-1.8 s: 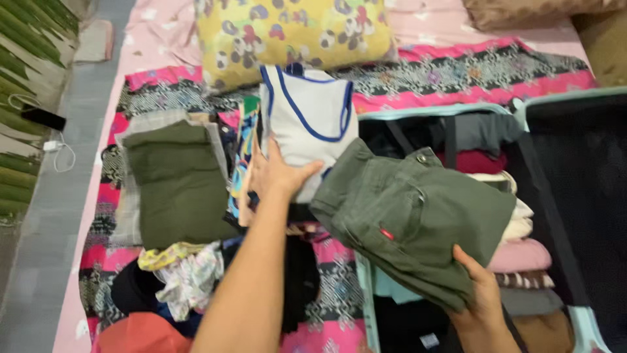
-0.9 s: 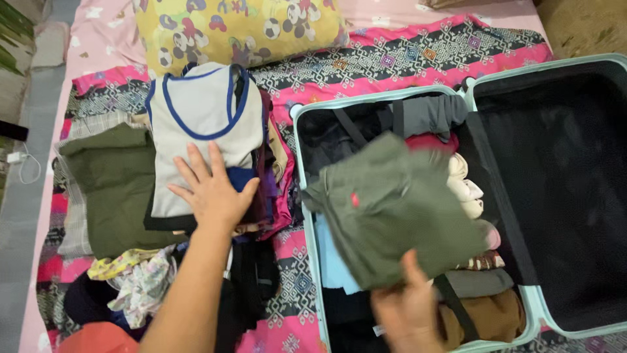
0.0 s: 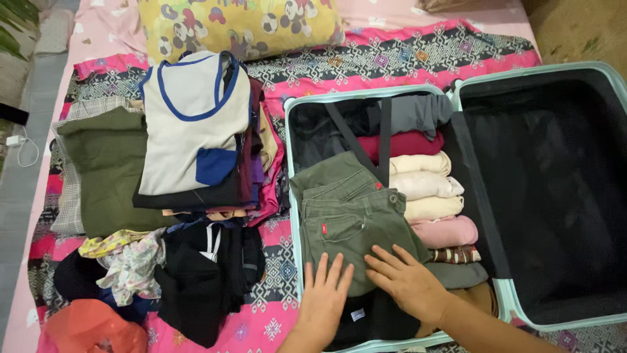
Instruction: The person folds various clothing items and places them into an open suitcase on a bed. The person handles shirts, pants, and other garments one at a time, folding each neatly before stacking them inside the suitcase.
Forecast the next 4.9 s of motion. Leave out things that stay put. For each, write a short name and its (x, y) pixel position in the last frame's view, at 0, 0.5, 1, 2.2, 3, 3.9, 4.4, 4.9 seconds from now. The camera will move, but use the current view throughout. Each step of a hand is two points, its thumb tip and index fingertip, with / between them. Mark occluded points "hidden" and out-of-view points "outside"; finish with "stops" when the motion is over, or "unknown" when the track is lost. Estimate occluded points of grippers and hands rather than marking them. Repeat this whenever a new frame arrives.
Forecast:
olive green shorts with red tag: (353, 224) (353, 223) (357, 238) (362, 224) (367, 223) (291, 125) (329, 132) (327, 146)
left hand: (337, 299)/(350, 265) (335, 264)/(339, 255) (354, 297)/(337, 255) (355, 276)/(331, 212) (355, 263)/(334, 208) (301, 131)/(305, 111) (322, 140)/(324, 117) (317, 164)/(316, 140)
right hand: (388, 290)/(367, 270) (394, 275)/(383, 255) (368, 261)/(366, 247) (339, 230)/(359, 223) (355, 248)/(351, 206) (305, 154)/(309, 111) (336, 151)/(333, 124) (327, 159)/(337, 137)

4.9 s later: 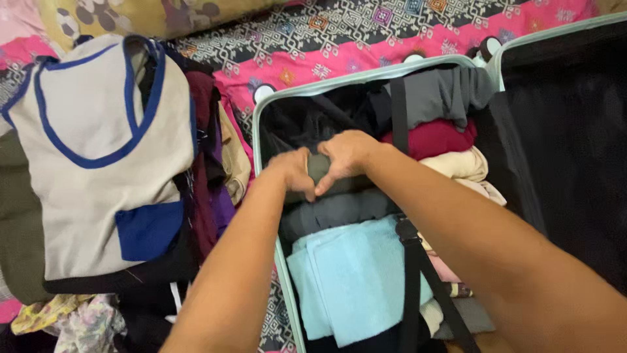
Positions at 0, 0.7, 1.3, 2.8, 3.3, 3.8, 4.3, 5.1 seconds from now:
white tank top with blue trim: (106, 162) (106, 162) (106, 162) (345, 266) (350, 269) (351, 274) (352, 268) (353, 256)
left hand: (310, 196)/(306, 158) (344, 240)/(307, 160) (287, 256)/(276, 234) outside/(356, 348) (345, 316)/(339, 305) (369, 351)/(341, 320) (342, 279)/(334, 277) (339, 248)/(335, 243)
right hand: (323, 193)/(332, 155) (324, 193)/(310, 152) (271, 243)/(264, 206) (429, 341)/(387, 320) (398, 333)/(388, 304) (373, 318)/(363, 297) (383, 338)/(364, 305) (362, 308)/(349, 264)

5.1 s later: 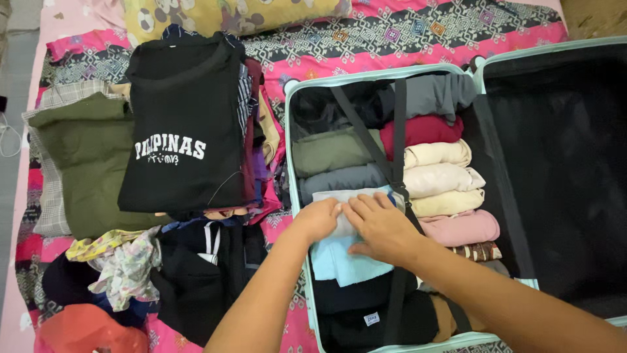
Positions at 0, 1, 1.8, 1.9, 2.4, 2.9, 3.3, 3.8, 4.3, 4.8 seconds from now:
white tank top with blue trim: (351, 211) (397, 175) (447, 119) (444, 116) (440, 99) (432, 110) (440, 120) stops
black PILIPINAS shirt: (184, 127) (184, 127) (184, 127) (184, 127) (184, 127) (184, 127) (184, 127) (184, 127) (201, 124) (215, 130)
left hand: (340, 208)/(337, 206) (382, 184)/(375, 172) (434, 136)/(430, 116) (434, 133)/(430, 110) (425, 124)/(437, 85) (423, 139)/(428, 104) (394, 177)/(376, 141) (283, 213)/(276, 187) (200, 206)/(214, 200) (202, 204)/(217, 200)
right hand: (355, 250)/(347, 209) (414, 191)/(390, 165) (461, 125)/(441, 113) (457, 120)/(440, 106) (428, 122)/(434, 84) (419, 133)/(427, 96) (404, 139)/(420, 91) (224, 211)/(212, 163) (221, 202)/(188, 155) (272, 193)/(227, 158)

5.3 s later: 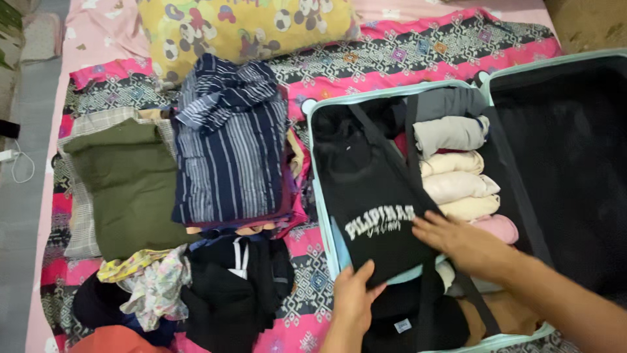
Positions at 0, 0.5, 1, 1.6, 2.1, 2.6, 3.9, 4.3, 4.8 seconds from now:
black PILIPINAS shirt: (372, 201) (383, 209) (378, 203) (372, 196) (374, 196) (397, 210) (475, 128) (459, 129) (460, 138)
left hand: (368, 261)/(368, 255) (371, 270)/(349, 249) (346, 231)/(336, 229) (365, 225)/(358, 215) (359, 218)/(352, 209) (392, 234)/(381, 214) (460, 154)/(466, 134) (450, 138)/(435, 127) (460, 170)/(447, 126)
right hand: (449, 247)/(409, 226) (427, 234)/(421, 233) (399, 254)/(387, 222) (383, 219)/(377, 201) (392, 230)/(375, 201) (401, 227)/(398, 209) (492, 146)/(480, 123) (461, 140)/(459, 122) (455, 138)/(454, 113)

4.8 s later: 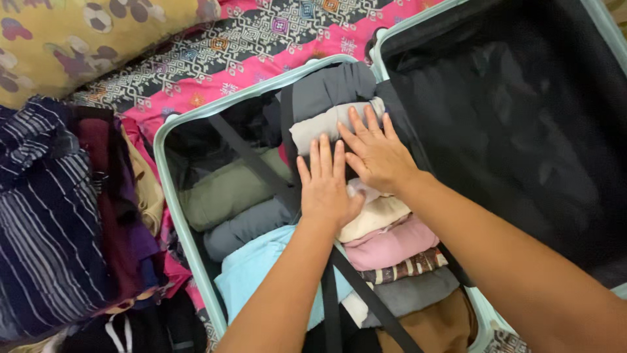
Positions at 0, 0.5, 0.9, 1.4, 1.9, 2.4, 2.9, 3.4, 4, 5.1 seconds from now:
black PILIPINAS shirt: (351, 162) (352, 162) (368, 154) stops
navy striped shirt: (47, 216) (47, 216) (47, 216) (47, 216) (47, 216) (49, 205) (182, 211) (266, 248) (274, 248) (282, 239)
left hand: (365, 195)/(339, 144) (366, 207)/(341, 151) (345, 280)/(326, 234) (331, 306)/(320, 254) (248, 306)/(237, 272) outside/(7, 343) (198, 300)/(204, 274) (261, 332)/(270, 310) (259, 292)/(257, 290) (278, 267)/(278, 257)
right hand: (350, 158)/(344, 126) (352, 163)/(348, 128) (303, 155)/(303, 162) (342, 149)/(342, 146) outside/(28, 322) (83, 293)/(38, 289) (250, 282)/(213, 278) (324, 298)/(304, 290) (281, 339)/(266, 312) (304, 307)/(275, 275)

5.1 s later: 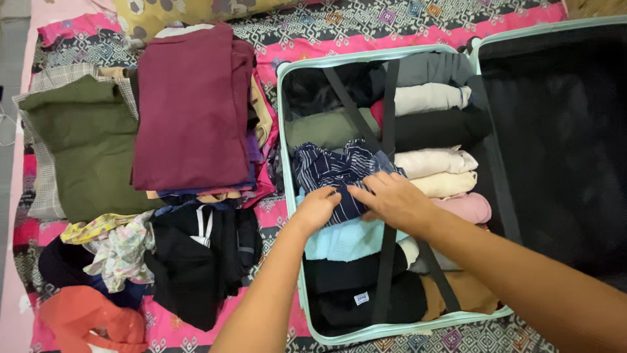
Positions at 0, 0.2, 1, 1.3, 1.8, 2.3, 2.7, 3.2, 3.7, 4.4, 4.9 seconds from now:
navy striped shirt: (345, 178) (347, 183) (355, 193) (353, 194) (445, 152) (442, 146) (435, 139) (426, 145) (428, 139) (433, 154) (433, 154)
maroon shirt: (193, 110) (193, 110) (193, 110) (193, 110) (193, 110) (193, 110) (193, 110) (193, 110) (193, 110) (193, 110) (217, 109)
left hand: (339, 198)/(336, 194) (342, 211)/(331, 186) (348, 202)/(331, 177) (350, 221)/(336, 178) (430, 173)/(423, 142) (425, 166)/(418, 139) (451, 155)/(451, 116) (455, 182)/(441, 131) (432, 164)/(427, 113) (199, 191)/(182, 146) (217, 192)/(191, 145)
right hand: (364, 222)/(349, 191) (362, 216)/(351, 188) (365, 220)/(348, 180) (373, 215)/(349, 174) (459, 153)/(447, 129) (459, 156)/(448, 131) (451, 144)/(445, 122) (448, 132)/(450, 115) (439, 111)/(449, 90) (225, 181)/(199, 142) (264, 165)/(226, 145)

